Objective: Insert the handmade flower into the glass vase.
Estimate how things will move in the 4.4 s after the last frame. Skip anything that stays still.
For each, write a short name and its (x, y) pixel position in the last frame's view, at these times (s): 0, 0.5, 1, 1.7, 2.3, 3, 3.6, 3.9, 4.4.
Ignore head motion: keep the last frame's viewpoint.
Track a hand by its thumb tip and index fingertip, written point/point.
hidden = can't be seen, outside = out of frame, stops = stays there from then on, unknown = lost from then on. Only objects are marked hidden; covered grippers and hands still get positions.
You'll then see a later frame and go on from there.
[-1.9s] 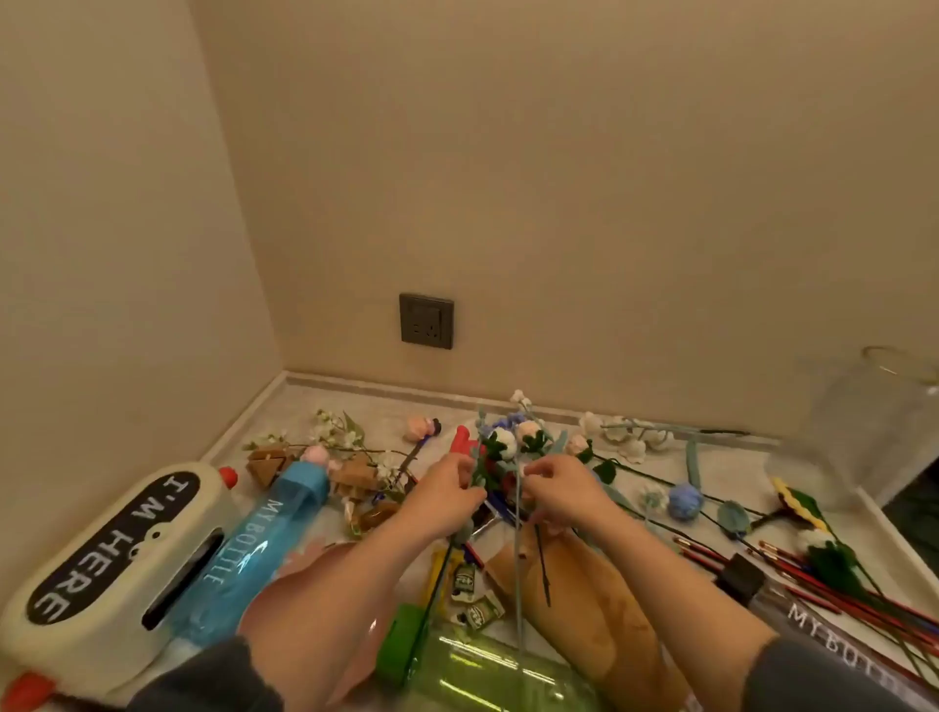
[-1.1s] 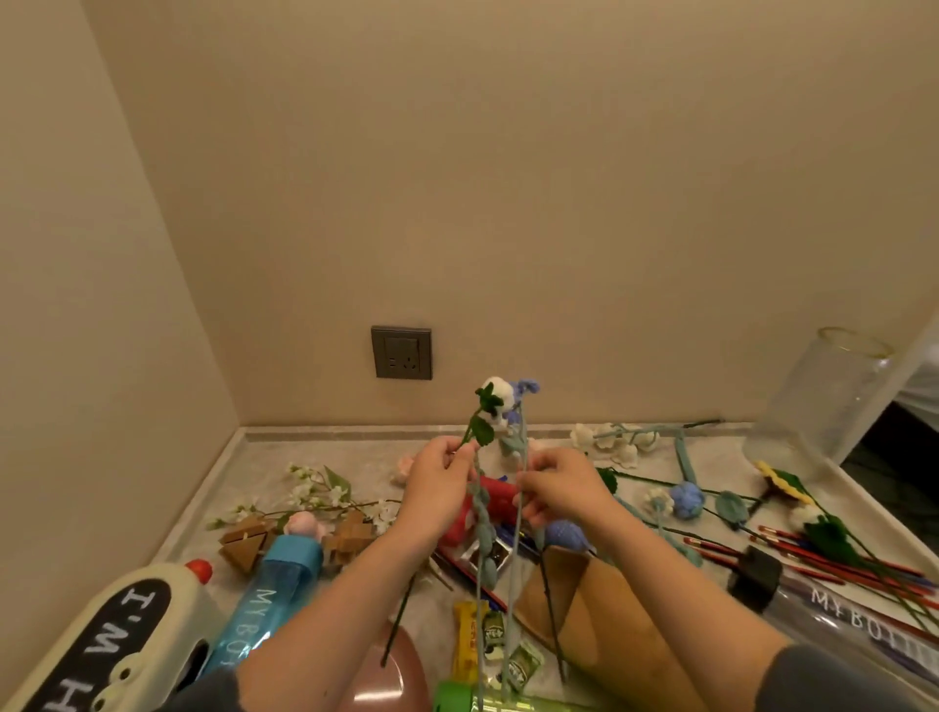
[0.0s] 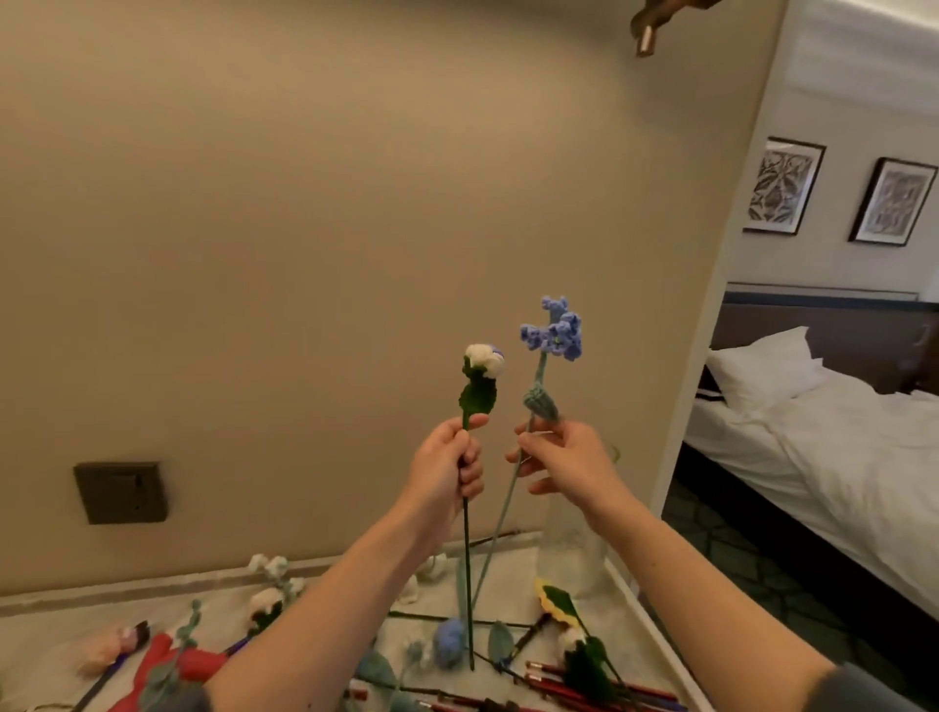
white crochet rose with blue center: (481, 363) (604, 244) (587, 327) (561, 390) (552, 400) stops
blue crochet cluster flower: (553, 335) (682, 237) (628, 326) (587, 398) (569, 407) stops
white crochet daisy with yellow center: hidden hidden hidden hidden hidden hidden (420, 639) (428, 548) (500, 389)
round blue crochet rose: (450, 642) (450, 642) (450, 642) (450, 642) (450, 642) (450, 642) (450, 620) (459, 509) (587, 358)
left hand: (465, 434)/(486, 423) (589, 316)/(612, 317) (573, 378)/(591, 381) (567, 436)/(569, 432) (528, 448)/(533, 445) (436, 600)/(443, 593) (412, 639)/(406, 628) (426, 561)/(420, 557) (501, 408)/(505, 411)
right hand: (524, 436)/(517, 432) (650, 324)/(642, 323) (616, 394)/(612, 386) (610, 444)/(598, 431) (603, 439)/(599, 412) (486, 617)/(479, 606) (480, 627)/(478, 633) (474, 543)/(468, 551) (569, 395)/(564, 394)

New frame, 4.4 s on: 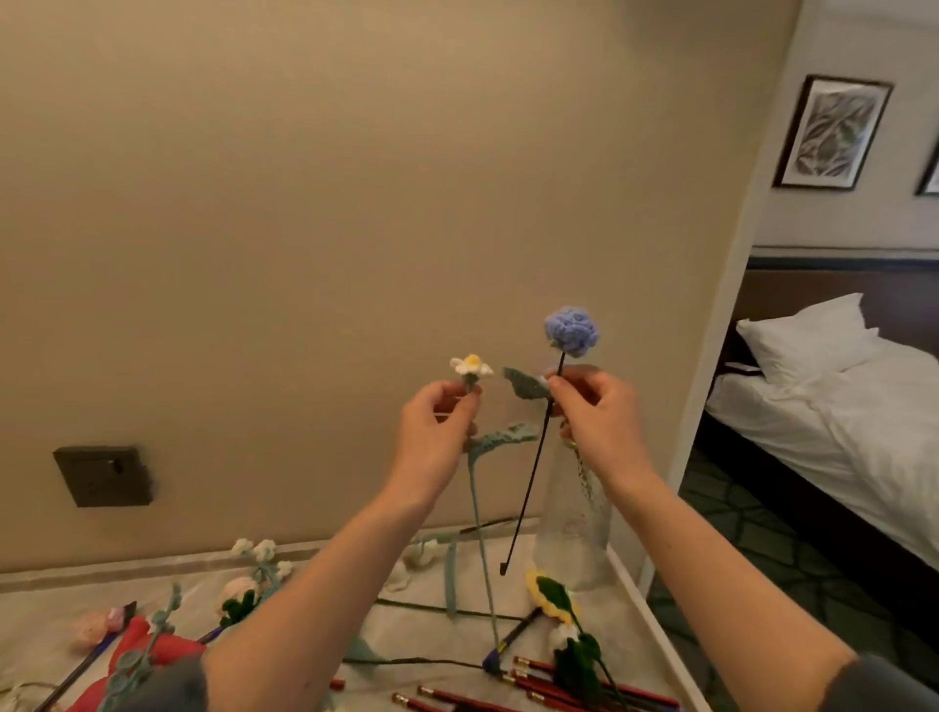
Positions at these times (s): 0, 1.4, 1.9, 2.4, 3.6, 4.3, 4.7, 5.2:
white crochet daisy with yellow center: (471, 368) (601, 359) (602, 405) stops
round blue crochet rose: (571, 332) (651, 337) (655, 387) stops
crochet sunflower: (550, 595) (550, 595) (550, 595) (550, 595) (532, 526) (470, 457) (486, 399) (525, 330)
white crochet rose: (563, 637) (563, 637) (563, 637) (563, 637) (550, 575) (501, 505) (516, 469) (670, 315)
left hand: (473, 389)/(478, 393) (600, 382)/(599, 377) (584, 430)/(588, 424) (569, 483)/(566, 475) (557, 629)/(568, 623) (526, 545)/(537, 539) (534, 496)/(541, 479) (562, 413)/(574, 405)
right hand: (551, 375)/(547, 374) (626, 370)/(625, 372) (627, 417)/(618, 419) (613, 484)/(613, 469) (601, 626)/(587, 642) (554, 564)/(536, 568) (562, 527)/(551, 534) (677, 384)/(669, 377)

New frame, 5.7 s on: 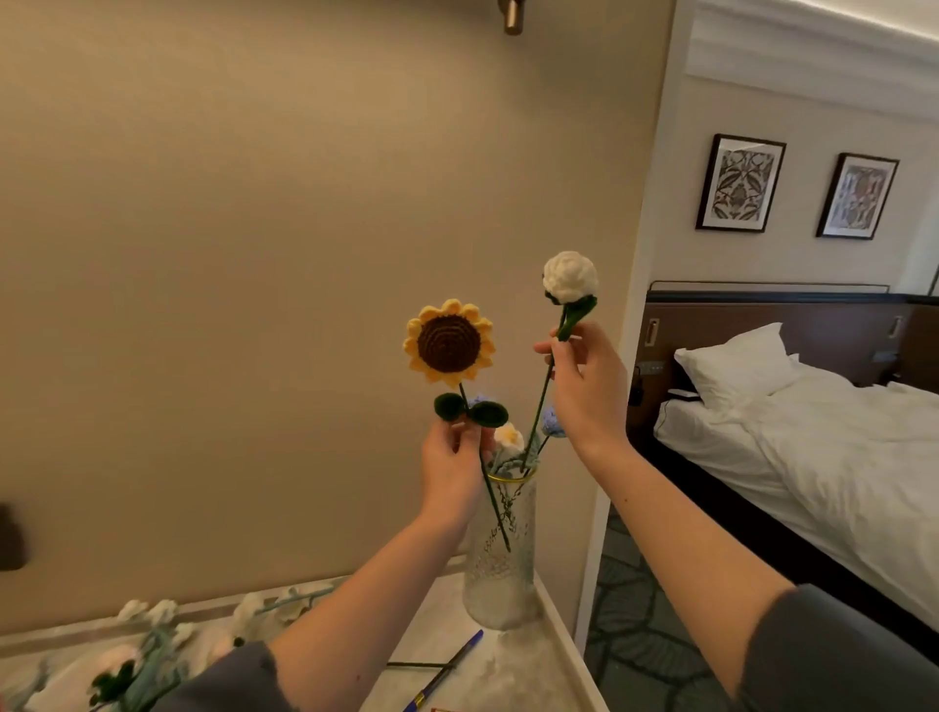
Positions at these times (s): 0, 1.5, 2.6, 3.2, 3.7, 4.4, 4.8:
white crochet daisy with yellow center: (508, 437) hidden (476, 386) (470, 408) (471, 407) stops
crochet sunflower: (449, 344) (503, 408) (547, 316) (519, 424) (530, 437) (517, 432) (528, 436)
white crochet rose: (569, 277) hidden (550, 456) stops
left hand: (473, 418)/(489, 415) (492, 482)/(507, 486) (473, 435)/(490, 404) (471, 464)/(487, 427) (471, 470)/(481, 433) (459, 492)/(476, 447) (404, 534)/(416, 497)
right hand: (562, 335)/(554, 335) (486, 448)/(490, 448) (532, 348)/(533, 368) (508, 444)/(523, 461) (512, 442)/(523, 426) (496, 446)/(510, 398) (442, 491)/(441, 463)

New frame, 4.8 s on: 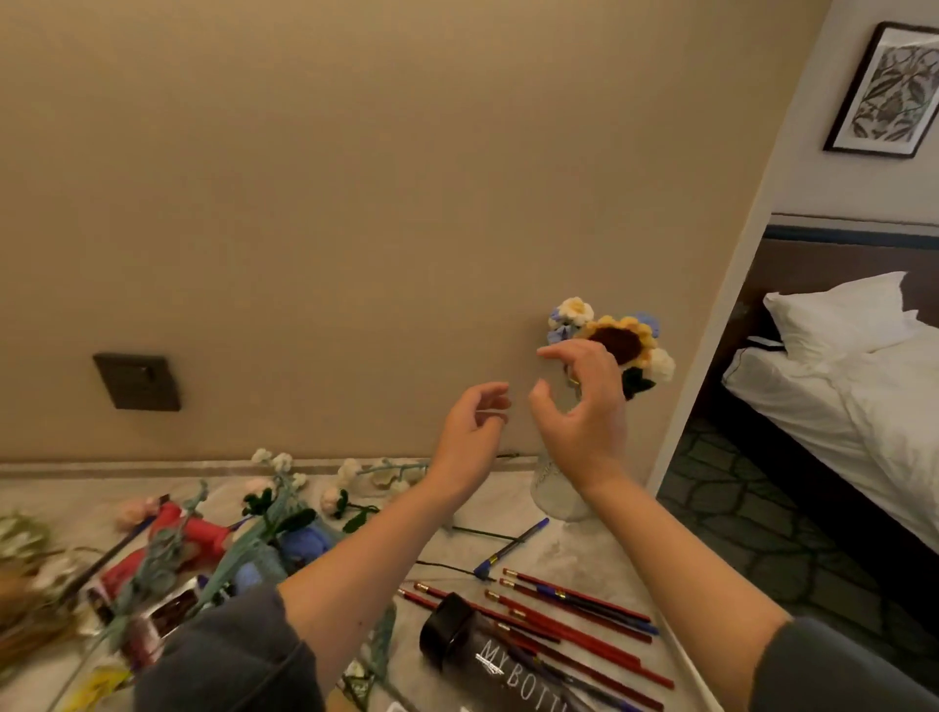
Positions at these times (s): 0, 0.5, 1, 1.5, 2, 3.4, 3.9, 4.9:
pink crochet rose: (258, 490) (258, 490) (258, 490) (258, 490) (222, 412) (405, 296) (555, 291) (512, 305)
white crochet tulip: hidden hidden hidden hidden hidden (295, 314) (497, 331) (512, 350)
glass vase with gold rim: (558, 482) (558, 482) (558, 482) (558, 482) (558, 482) (558, 482) (558, 482) (589, 461)
left hand: (495, 420)/(509, 389) (354, 458)/(371, 437) (251, 520)/(259, 494) (253, 549)/(255, 515) (235, 453)/(218, 438) (305, 386)/(325, 394) (500, 396)/(523, 403) (558, 399)/(547, 387)
right hand: (543, 381)/(543, 355) (405, 451)/(392, 441) (296, 512)/(300, 531) (268, 542)/(264, 541) (252, 481)/(238, 490) (358, 397)/(361, 383) (512, 401)/(518, 385) (598, 421)/(600, 380)

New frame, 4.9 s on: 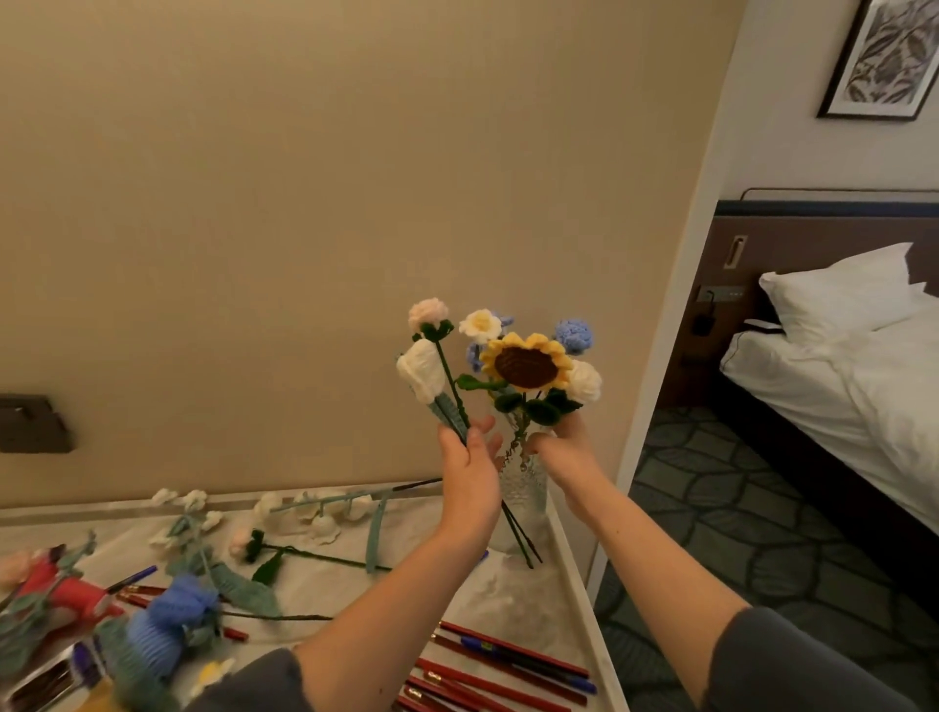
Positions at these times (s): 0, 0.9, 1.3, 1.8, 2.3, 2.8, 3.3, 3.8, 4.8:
pink crochet rose: (428, 316) (357, 285) (484, 323) (592, 319) (722, 273) (689, 153) (569, 291) (572, 293) (582, 352)
white crochet tulip: (421, 370) (342, 354) (432, 396) (513, 375) (523, 342) (464, 297) (406, 255) (416, 242) (463, 369)
glass vase with gold rim: (521, 492) (499, 483) stops
left hand: (473, 425)/(467, 409) (402, 414)/(420, 418) (465, 463)/(487, 465) (519, 446)/(544, 462) (527, 403)/(547, 408) (472, 357)/(494, 357) (471, 300)/(493, 325) (465, 297)/(478, 324) (493, 405)/(492, 439)
right hand: (529, 446)/(535, 397) (543, 447)/(521, 444) (465, 449)/(456, 444) (520, 432)/(513, 454) (624, 369)/(605, 368) (586, 284)/(567, 277) (535, 370)/(531, 387) (529, 368)/(515, 366) (542, 410)/(535, 399)

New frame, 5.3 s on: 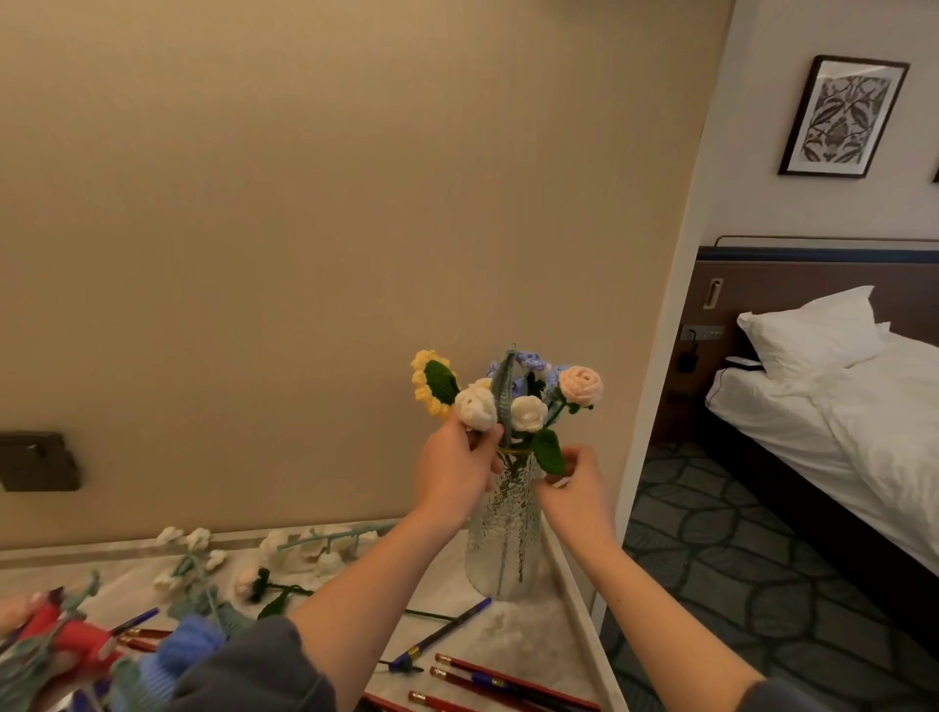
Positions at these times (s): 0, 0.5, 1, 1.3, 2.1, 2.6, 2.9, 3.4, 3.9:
crochet sprig of small white blossoms: (189, 548) (189, 548) (189, 548) (189, 548) (186, 493) (261, 315) (310, 256) (470, 76) (535, 9)
left hand: (496, 424)/(492, 435) (423, 486)/(421, 488) (240, 544)/(242, 546) (137, 581)/(145, 578) (167, 605)/(186, 590) (199, 503)/(217, 482) (265, 463)/(276, 454) (443, 334)/(463, 327) (491, 355)/(496, 343)
right hand: (532, 472)/(550, 455) (453, 538)/(446, 541) (299, 569)/(282, 573) (233, 606)/(222, 606) (201, 582)/(189, 596) (218, 446)/(197, 449) (273, 397)/(263, 397) (445, 202)/(426, 206) (516, 134)/(505, 138)

